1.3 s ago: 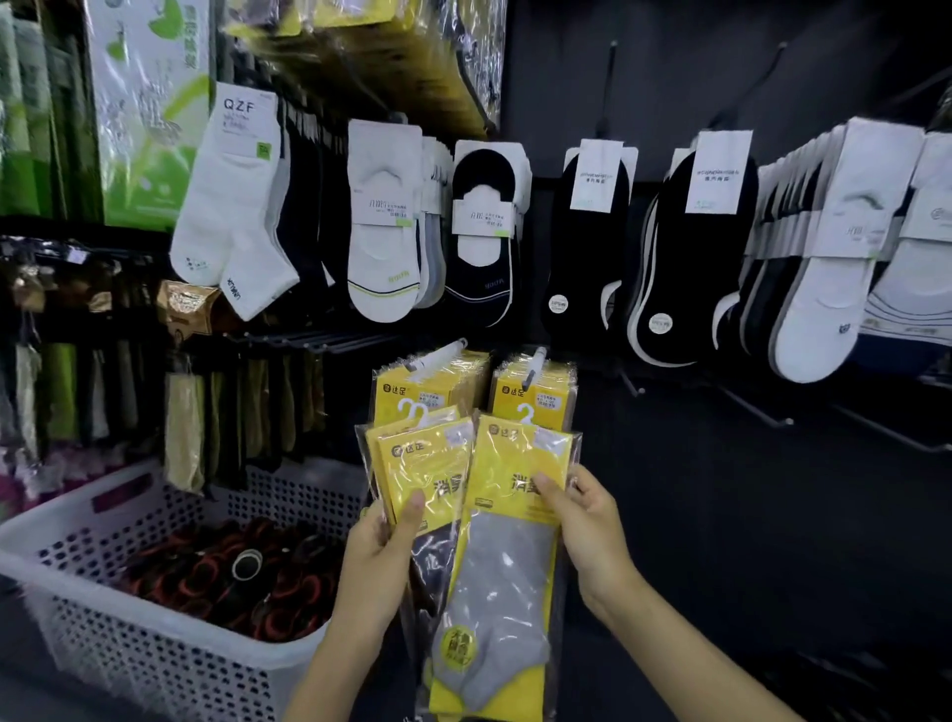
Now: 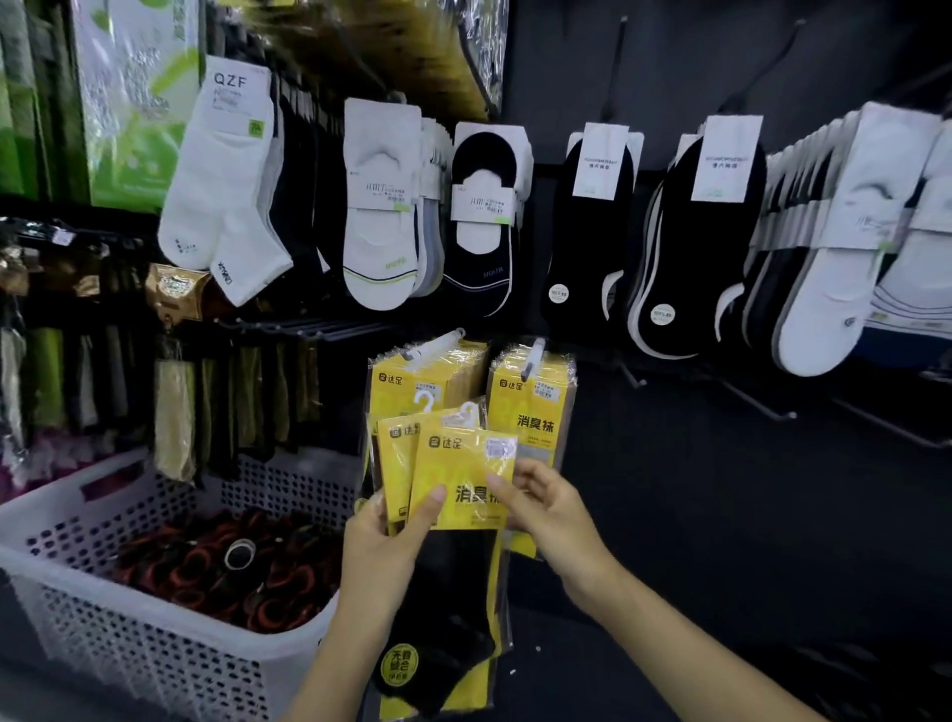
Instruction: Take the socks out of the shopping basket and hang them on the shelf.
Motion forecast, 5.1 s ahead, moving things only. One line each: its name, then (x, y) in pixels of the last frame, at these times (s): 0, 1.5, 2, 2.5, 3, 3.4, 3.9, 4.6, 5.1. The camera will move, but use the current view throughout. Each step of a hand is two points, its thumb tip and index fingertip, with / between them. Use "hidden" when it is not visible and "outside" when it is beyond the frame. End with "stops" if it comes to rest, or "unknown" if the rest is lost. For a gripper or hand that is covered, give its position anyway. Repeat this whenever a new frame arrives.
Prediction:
black socks in yellow pack: (446, 569) (518, 465) (518, 465) hidden hidden hidden hidden hidden hidden
black socks in yellow pack: (396, 469) (402, 535) (510, 554) (519, 502) (526, 445) stops
left hand: (441, 490)/(436, 475) (388, 473)/(409, 488) (462, 501)/(477, 489) (472, 508)/(476, 480) (478, 524)/(466, 500) outside outside outside outside
right hand: (489, 478)/(488, 472) (549, 471)/(552, 477) (537, 479)/(526, 476) (541, 436)/(535, 444) (564, 517)/(567, 518) outside outside outside outside

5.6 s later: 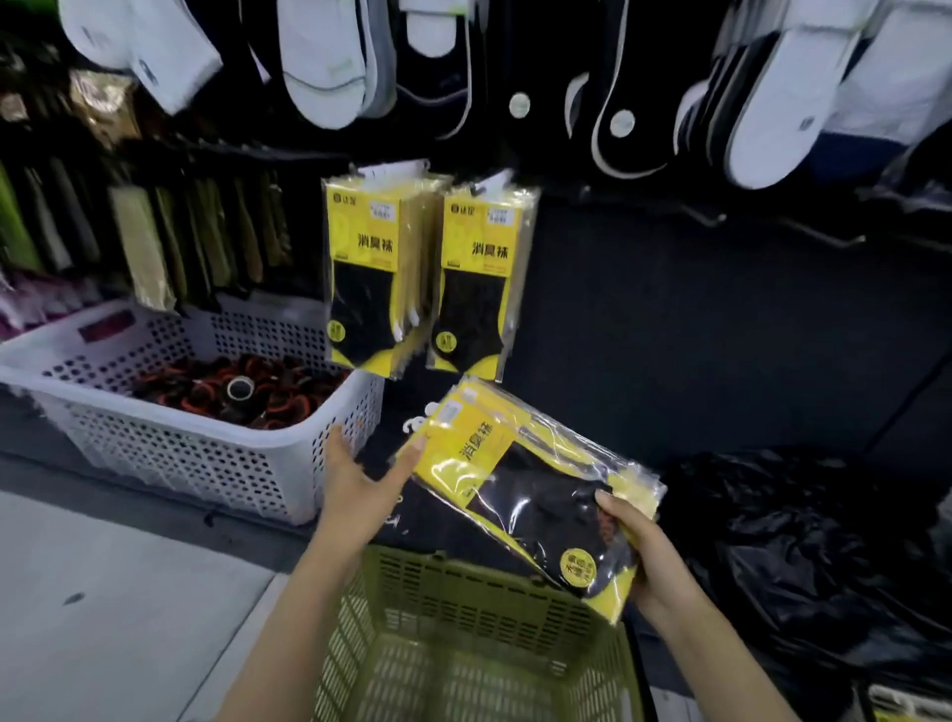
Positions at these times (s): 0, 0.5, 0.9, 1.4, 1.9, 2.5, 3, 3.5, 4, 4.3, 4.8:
black red-logo socks in yellow pack: (524, 503) (455, 402) (448, 370) (456, 349) (410, 394) (409, 418) (406, 416) (485, 315) (474, 291) (463, 260) (463, 260)
gray SNRG socks in yellow pack: hidden hidden (355, 321) (373, 355) (338, 314) (358, 334) (346, 336) (356, 394) (367, 399) (396, 409) (479, 360)
left hand: (421, 439)/(347, 419) (440, 394)/(454, 381) (432, 347)/(407, 331) (337, 284)/(350, 296) (368, 330)/(355, 322) (384, 353)/(369, 339) (374, 350)/(363, 341) (323, 337)/(323, 342) (324, 336)/(328, 337) (373, 346)/(370, 351) (325, 342)/(334, 336)
right hand: (590, 503)/(575, 510) (522, 446)/(516, 429) (481, 316)/(482, 291) (477, 290)/(471, 282) (430, 351)/(429, 333) (424, 283)/(425, 285) (441, 305)/(441, 292) (503, 221)/(497, 221) (502, 257)/(530, 258) (406, 328)/(417, 330) (513, 283)/(509, 282)

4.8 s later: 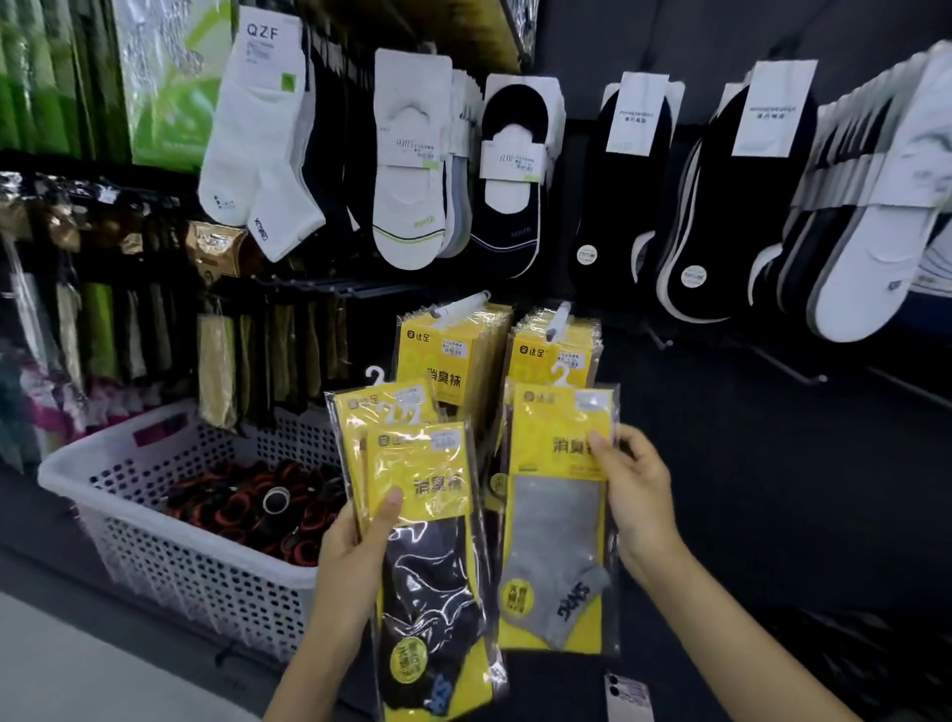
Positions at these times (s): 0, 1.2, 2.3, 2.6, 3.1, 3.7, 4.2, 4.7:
gray SNRG socks in yellow pack: (558, 518) (538, 417) hidden hidden hidden hidden hidden hidden
black blue-logo socks in yellow pack: (431, 566) (460, 587) (538, 456) (542, 436) (544, 426) stops
black socks in yellow pack: hidden hidden (417, 560) (419, 557) (432, 566) (446, 460) (432, 407) (433, 406)
black socks in yellow pack: hidden hidden (333, 466) (335, 462) (352, 467) (303, 540) (277, 518) (317, 527)
black red-logo socks in yellow pack: hidden hidden (319, 414) (320, 411) (340, 408) (275, 388) (194, 393) (254, 385)
left hand: (396, 493)/(403, 482) (445, 507)/(435, 492) (353, 481)/(366, 472) (355, 482)/(368, 483) (380, 485)/(386, 471) (258, 467)/(285, 483) (203, 474)/(238, 493) (250, 468)/(264, 483)
right hand: (592, 432)/(588, 431) (491, 490)/(505, 500) (569, 384)/(572, 386) (569, 377)/(573, 380) (533, 424)/(542, 423) (478, 374)/(490, 353) (461, 348)/(461, 343) (455, 362)/(475, 351)

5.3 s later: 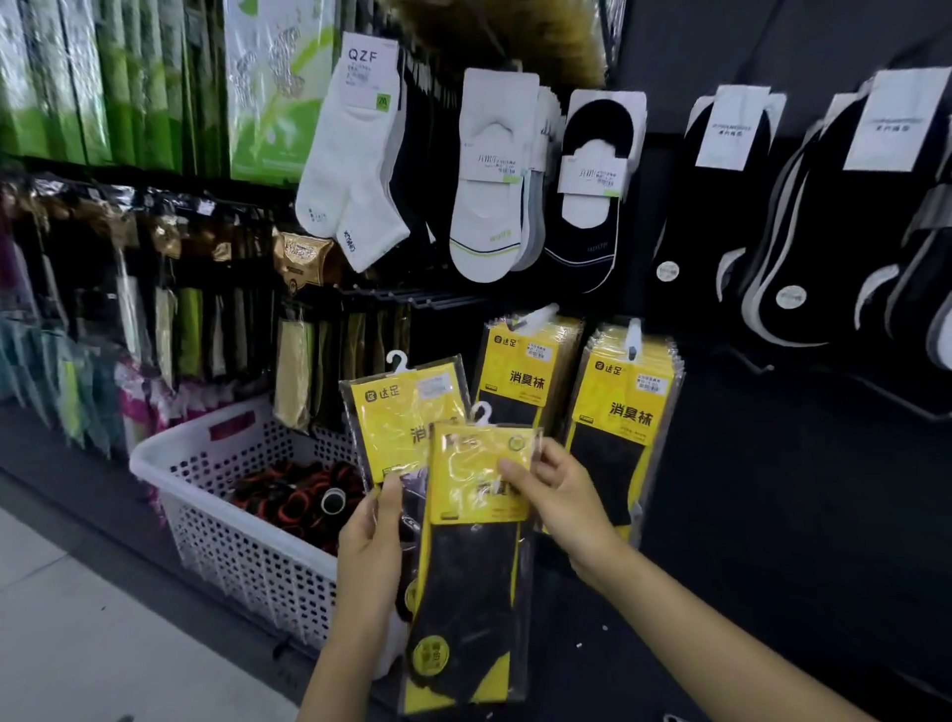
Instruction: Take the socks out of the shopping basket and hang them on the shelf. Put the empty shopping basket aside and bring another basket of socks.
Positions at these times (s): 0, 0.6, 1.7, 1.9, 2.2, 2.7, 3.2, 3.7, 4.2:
black socks in yellow pack: (470, 566) (506, 438) hidden hidden hidden hidden hidden hidden hidden
black red-logo socks in yellow pack: (402, 454) (350, 485) (516, 478) (527, 460) (506, 443) (506, 423) stops
left hand: (401, 474)/(420, 484) (316, 462)/(322, 491) (478, 435)/(482, 421) (494, 414)/(482, 384) (481, 399)/(469, 377) (492, 463)/(467, 438) outside outside outside
right hand: (501, 461)/(503, 448) (537, 355)/(547, 348) (540, 389)/(532, 382) (554, 371)/(549, 372) (534, 365)/(529, 381) (539, 481)/(533, 482) outside outside outside

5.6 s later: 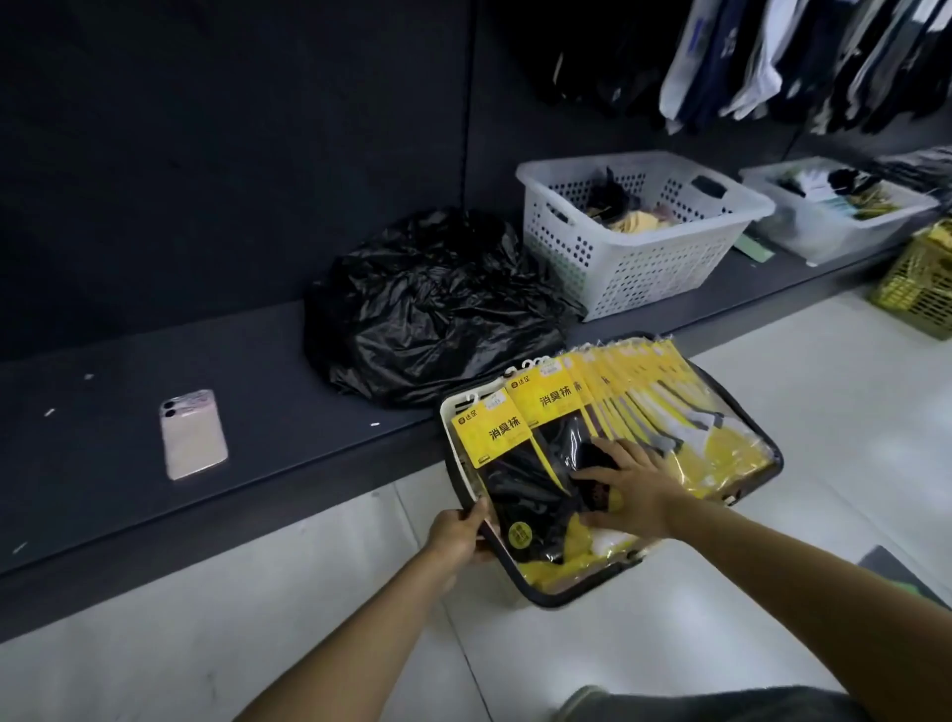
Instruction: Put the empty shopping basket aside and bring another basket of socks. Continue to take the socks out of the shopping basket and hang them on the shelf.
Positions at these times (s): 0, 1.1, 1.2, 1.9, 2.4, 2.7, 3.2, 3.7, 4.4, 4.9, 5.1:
beige shopping basket of socks: (610, 464) (117, 714) stops
black socks in yellow pack: (513, 484) (513, 484) (513, 484) (70, 581) (68, 557) outside outside outside outside stops
left hand: (484, 498)/(496, 523) outside outside outside outside outside unknown
right hand: (576, 514)/(566, 468) outside outside/(22, 595) outside outside outside outside outside outside outside outside

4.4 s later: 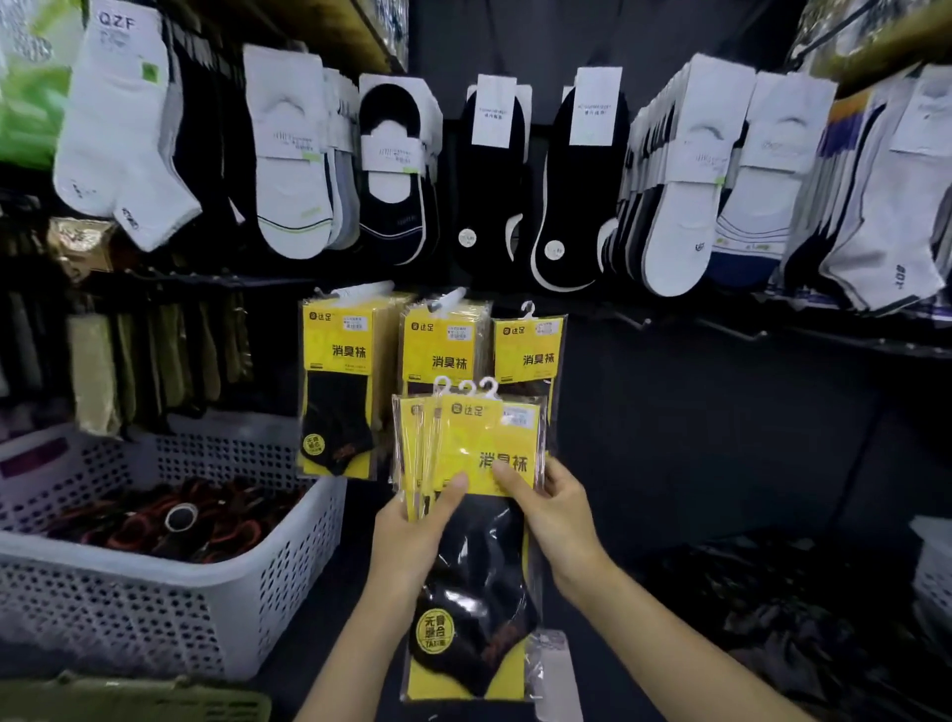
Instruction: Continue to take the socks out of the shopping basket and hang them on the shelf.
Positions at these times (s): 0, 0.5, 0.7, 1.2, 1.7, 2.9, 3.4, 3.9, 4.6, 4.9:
black red-logo socks in yellow pack: (476, 548) (542, 522) (561, 443) (523, 418) (522, 380) hidden hidden hidden hidden hidden
black red-logo socks in yellow pack: (425, 454) (437, 541) (409, 512) (390, 490) (435, 531) (511, 407) (508, 373) (508, 373) hidden hidden
gray SNRG socks in yellow pack: hidden (392, 440) (351, 429) (343, 424) (387, 439) (414, 508) (473, 526) (547, 442) (521, 419) (522, 409)
left hand: (468, 481)/(461, 475) (420, 470)/(432, 486) (386, 456)/(398, 483) (370, 453)/(379, 465) (420, 466)/(427, 462) (387, 457)/(410, 472) (451, 469)/(471, 472) (488, 473)/(503, 459) (472, 494)/(474, 485) (472, 654)/(471, 648)
right hand: (490, 467)/(497, 467) (562, 440)/(550, 435) (581, 377)/(570, 377) (538, 369)/(536, 386) (499, 449)/(486, 458) (548, 381)/(553, 394) (505, 447)/(493, 460) (586, 388)/(575, 394) (565, 429)/(566, 432) (584, 674)/(585, 666)

